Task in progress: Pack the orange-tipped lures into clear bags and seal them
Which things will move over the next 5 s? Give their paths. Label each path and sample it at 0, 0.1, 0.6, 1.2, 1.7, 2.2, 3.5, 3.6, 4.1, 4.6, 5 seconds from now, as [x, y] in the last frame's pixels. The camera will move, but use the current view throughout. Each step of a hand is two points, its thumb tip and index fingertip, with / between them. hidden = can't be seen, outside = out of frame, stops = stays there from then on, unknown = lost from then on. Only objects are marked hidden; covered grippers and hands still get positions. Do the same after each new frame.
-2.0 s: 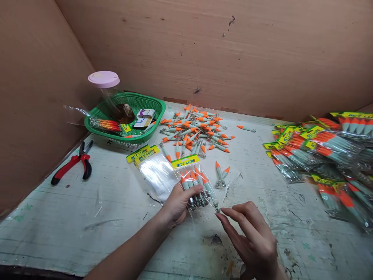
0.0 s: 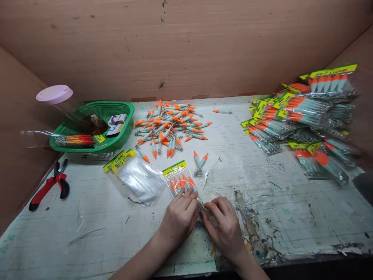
left hand: [196, 207]/[204, 208] [197, 205]/[204, 208] [196, 211]/[205, 209] [193, 209]/[198, 191] [194, 209]/[201, 203] [189, 204]/[193, 185] [189, 208]/[195, 185] [190, 208]/[195, 185] [192, 210]/[199, 189] [191, 208]/[200, 193] [190, 205]/[192, 181]

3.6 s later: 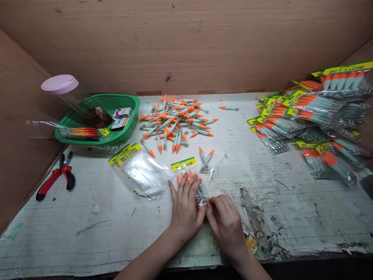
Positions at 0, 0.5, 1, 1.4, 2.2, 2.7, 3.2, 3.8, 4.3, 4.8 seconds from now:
left hand: [195, 203]/[201, 181] [197, 205]/[206, 185] [197, 203]/[207, 188] [196, 200]/[199, 177] [196, 202]/[201, 179] [194, 204]/[204, 183] [193, 200]/[202, 181] [190, 197]/[200, 177] [185, 209]/[177, 192] [184, 208]/[178, 195]
right hand: [211, 204]/[207, 207] [214, 205]/[208, 207] [215, 205]/[212, 206] [214, 204]/[208, 204] [210, 202]/[205, 204] [204, 200]/[203, 201] [205, 198]/[204, 199] [208, 196]/[206, 202] [192, 216]/[186, 219] [238, 202]/[236, 206]

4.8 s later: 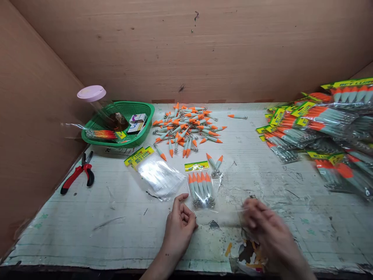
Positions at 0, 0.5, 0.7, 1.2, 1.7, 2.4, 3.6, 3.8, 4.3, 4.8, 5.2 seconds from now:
clear lure bag with yellow header: [200, 186] [200, 186] [200, 186] [226, 189] [223, 190] [224, 190] [224, 196] [205, 198] [204, 200] [204, 198] [205, 197]
orange-tipped lure: [210, 186] [210, 186] [210, 186] [239, 182] hidden hidden hidden [214, 196] [214, 203] hidden hidden
left hand: [195, 211]/[188, 198] [213, 228]/[224, 217] [230, 227]/[239, 220] [247, 220]/[251, 221] [248, 221]/[240, 182] [243, 220]/[241, 183] [207, 222]/[214, 224] [197, 232]/[202, 237] [196, 252]/[200, 235] [195, 226]/[198, 206] [194, 228]/[198, 206]
right hand: [249, 208]/[246, 212] [294, 192]/[291, 188] [280, 191]/[275, 185] [261, 182]/[263, 191] [257, 183]/[261, 190] [261, 188]/[252, 189] [248, 220]/[248, 226] [235, 239]/[221, 235] [215, 236]/[213, 236] [205, 225]/[202, 225] [204, 222]/[201, 220]

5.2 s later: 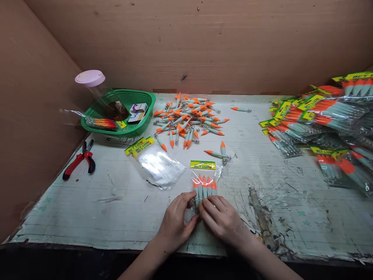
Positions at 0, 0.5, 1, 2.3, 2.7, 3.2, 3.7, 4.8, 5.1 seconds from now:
clear lure bag with yellow header: [204, 187] [204, 186] [207, 185] [205, 185] [206, 183] [207, 186] [208, 185] [213, 181] [215, 183]
left hand: [192, 215]/[197, 195] [193, 214]/[197, 195] [194, 211]/[191, 193] [197, 213]/[197, 193] [197, 208]/[195, 191] [198, 210]/[197, 191] [199, 207]/[198, 192] [194, 201]/[196, 208] [196, 201]/[198, 206]
right hand: [202, 210]/[200, 208] [202, 208]/[201, 212] [203, 205]/[201, 211] [203, 204]/[199, 209] [205, 207]/[199, 209] [203, 199]/[199, 204] [205, 197]/[201, 202] [205, 206]/[201, 207] [207, 210]/[202, 208]

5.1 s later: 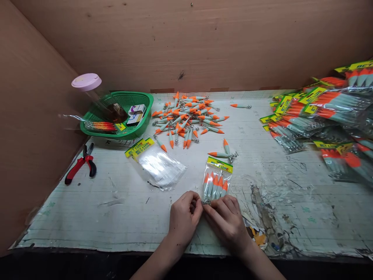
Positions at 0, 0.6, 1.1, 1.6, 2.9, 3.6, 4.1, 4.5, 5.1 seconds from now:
clear lure bag with yellow header: [216, 182] [211, 185] [213, 183] [215, 179] [213, 196] [219, 201] outside [368, 157] outside
left hand: [198, 201]/[199, 206] [202, 213]/[207, 192] [202, 206]/[214, 189] [206, 204]/[218, 184] [196, 211]/[198, 221] [210, 205]/[198, 207] unknown
right hand: [209, 210]/[204, 208] [219, 209]/[218, 203] [220, 207]/[217, 198] [227, 204]/[223, 200] [229, 211]/[228, 222] [216, 209]/[224, 208] outside [346, 155]/[340, 158] [231, 174]/[229, 171]

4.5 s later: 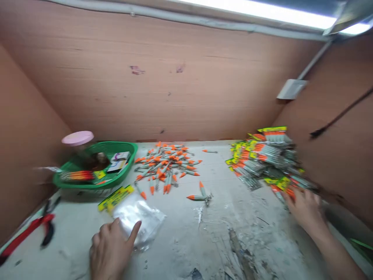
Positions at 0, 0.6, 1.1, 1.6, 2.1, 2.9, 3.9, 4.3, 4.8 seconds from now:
clear lure bag with yellow header: [287, 191] [279, 193] stops
clear lure bag with yellow header: [135, 215] [135, 215] [158, 217] [154, 204] [157, 206] [163, 206] [159, 214] [157, 212] [165, 209]
orange-tipped lure: [196, 198] [196, 198] [196, 198] [196, 198] [197, 194] [170, 213] [157, 210] [155, 211] [161, 213]
orange-tipped lure: [203, 190] [203, 190] [203, 190] [203, 190] [200, 191] [195, 193] [202, 191] [202, 219] [165, 218]
left hand: [139, 223]/[124, 224] [100, 222]/[97, 221] [170, 236]/[160, 227] [161, 200]/[155, 198] [161, 203]/[157, 201] [167, 208]/[170, 201] [157, 204]/[162, 194] [154, 201]/[160, 195] [160, 204]/[169, 200]
right hand: [280, 189]/[281, 191] [205, 218]/[204, 215] [178, 241]/[177, 243] [214, 196]/[202, 194] [209, 204]/[205, 201] [183, 229]/[175, 218] [207, 204]/[203, 202] [229, 234]/[217, 227] [188, 240]/[174, 230]

